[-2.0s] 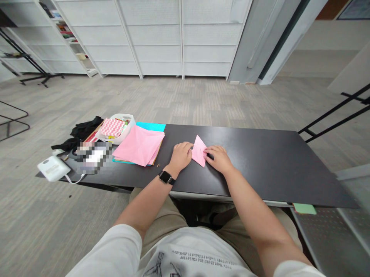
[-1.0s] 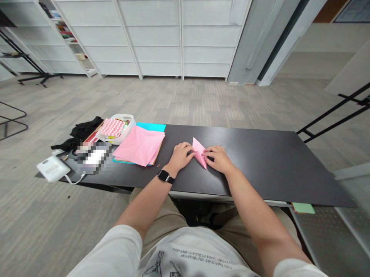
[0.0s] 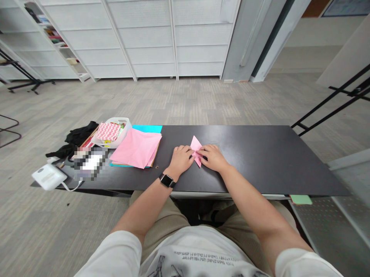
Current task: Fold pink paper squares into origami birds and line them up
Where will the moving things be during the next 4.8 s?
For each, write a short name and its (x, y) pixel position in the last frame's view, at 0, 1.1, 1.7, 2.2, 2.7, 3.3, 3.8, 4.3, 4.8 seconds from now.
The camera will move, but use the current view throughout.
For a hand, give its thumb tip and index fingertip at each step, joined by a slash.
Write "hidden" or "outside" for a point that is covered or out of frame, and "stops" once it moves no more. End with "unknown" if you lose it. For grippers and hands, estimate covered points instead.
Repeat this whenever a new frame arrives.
left hand: (196, 156)/(196, 154) (195, 161)/(198, 154) (195, 155)/(197, 156) (194, 152)/(194, 149) (193, 152)/(193, 152) (196, 155)/(196, 155) (196, 155)/(196, 154) (196, 155)/(196, 154) (188, 151)/(187, 152)
right hand: (200, 157)/(195, 154) (204, 155)/(197, 151) (202, 154)/(199, 154) (203, 151)/(202, 149) (203, 151)/(200, 148) (202, 155)/(199, 154) stops

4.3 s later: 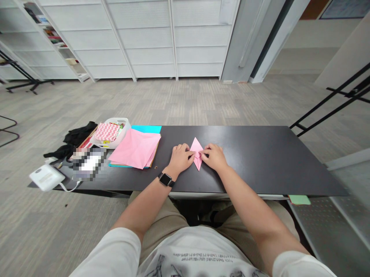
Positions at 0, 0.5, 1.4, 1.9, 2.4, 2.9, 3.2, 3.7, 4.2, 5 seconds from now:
left hand: (194, 155)/(195, 155) (187, 151)/(186, 153) (192, 157)/(194, 152) (189, 152)/(189, 153) (189, 157)/(197, 158) (195, 162)/(195, 159) (195, 162)/(196, 159) (194, 160)/(194, 161) (194, 156)/(194, 158) (192, 154)/(192, 152)

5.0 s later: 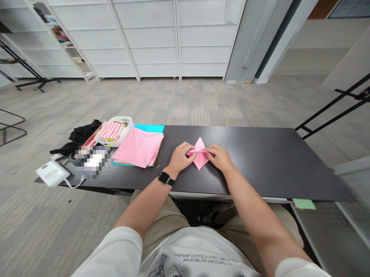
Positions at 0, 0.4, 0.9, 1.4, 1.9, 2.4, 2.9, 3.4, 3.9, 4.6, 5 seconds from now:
left hand: (195, 154)/(195, 152) (193, 154)/(195, 149) (197, 156)/(199, 149) (196, 156)/(203, 152) (196, 156)/(203, 151) (196, 157)/(203, 152) (195, 155)/(197, 150) (195, 153)/(192, 152) (194, 152)/(193, 146) (195, 157)/(197, 156) (196, 160)/(200, 157)
right hand: (207, 153)/(201, 151) (207, 153)/(201, 152) (209, 152)/(205, 146) (207, 151)/(207, 138) (211, 150)/(206, 143) (210, 152)/(204, 147) (211, 145)/(211, 137) (208, 150)/(208, 149) (208, 153)/(207, 151) (200, 157)/(201, 157) (201, 155)/(203, 157)

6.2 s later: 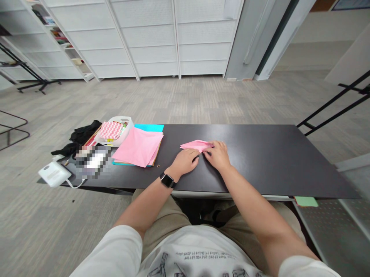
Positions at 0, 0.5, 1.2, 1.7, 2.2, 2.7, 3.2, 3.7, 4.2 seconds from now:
folded pink origami paper: (197, 145) (198, 145) (200, 145) (202, 146) (202, 146) (201, 152) (201, 150) (198, 145) (197, 144)
left hand: (198, 159)/(201, 155) (199, 159)/(203, 155) (200, 160)/(204, 154) (199, 160)/(203, 156) (187, 152)/(191, 150) (186, 147)/(187, 148) (196, 157)/(199, 155) (202, 159)/(201, 152) (199, 157)/(200, 154)
right hand: (204, 152)/(203, 152) (204, 153)/(201, 152) (219, 146)/(216, 147) (204, 153)/(200, 151) (205, 154)/(200, 152) (204, 156)/(205, 158) (206, 149)/(204, 150) (204, 154)/(202, 153) (207, 152)/(205, 153)

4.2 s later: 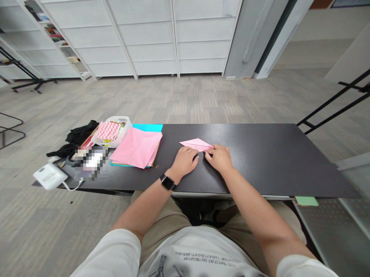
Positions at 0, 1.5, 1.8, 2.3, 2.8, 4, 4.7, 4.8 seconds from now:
folded pink origami paper: (197, 145) (200, 150) (199, 151) (200, 152) stops

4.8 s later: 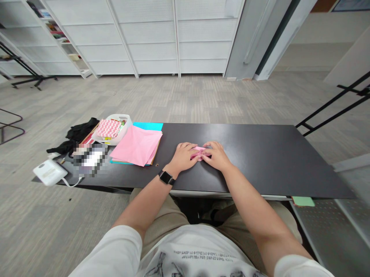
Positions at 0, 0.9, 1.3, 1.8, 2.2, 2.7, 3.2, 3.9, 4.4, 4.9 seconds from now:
left hand: (199, 156)/(201, 152) (195, 155)/(199, 153) (192, 154)/(198, 151) (198, 157)/(200, 155) (198, 155)/(198, 156) (197, 151)/(198, 151) (197, 154)/(197, 155) (199, 161)/(199, 157) (196, 154)/(198, 155) (196, 153)/(198, 154)
right hand: (202, 155)/(201, 156) (208, 153)/(207, 149) (204, 154)/(202, 151) (204, 155)/(203, 152) (202, 156)/(202, 154) (203, 152)/(202, 150) (204, 154)/(204, 154) (205, 155)/(202, 154) (205, 154)/(202, 154) (206, 153)/(205, 153)

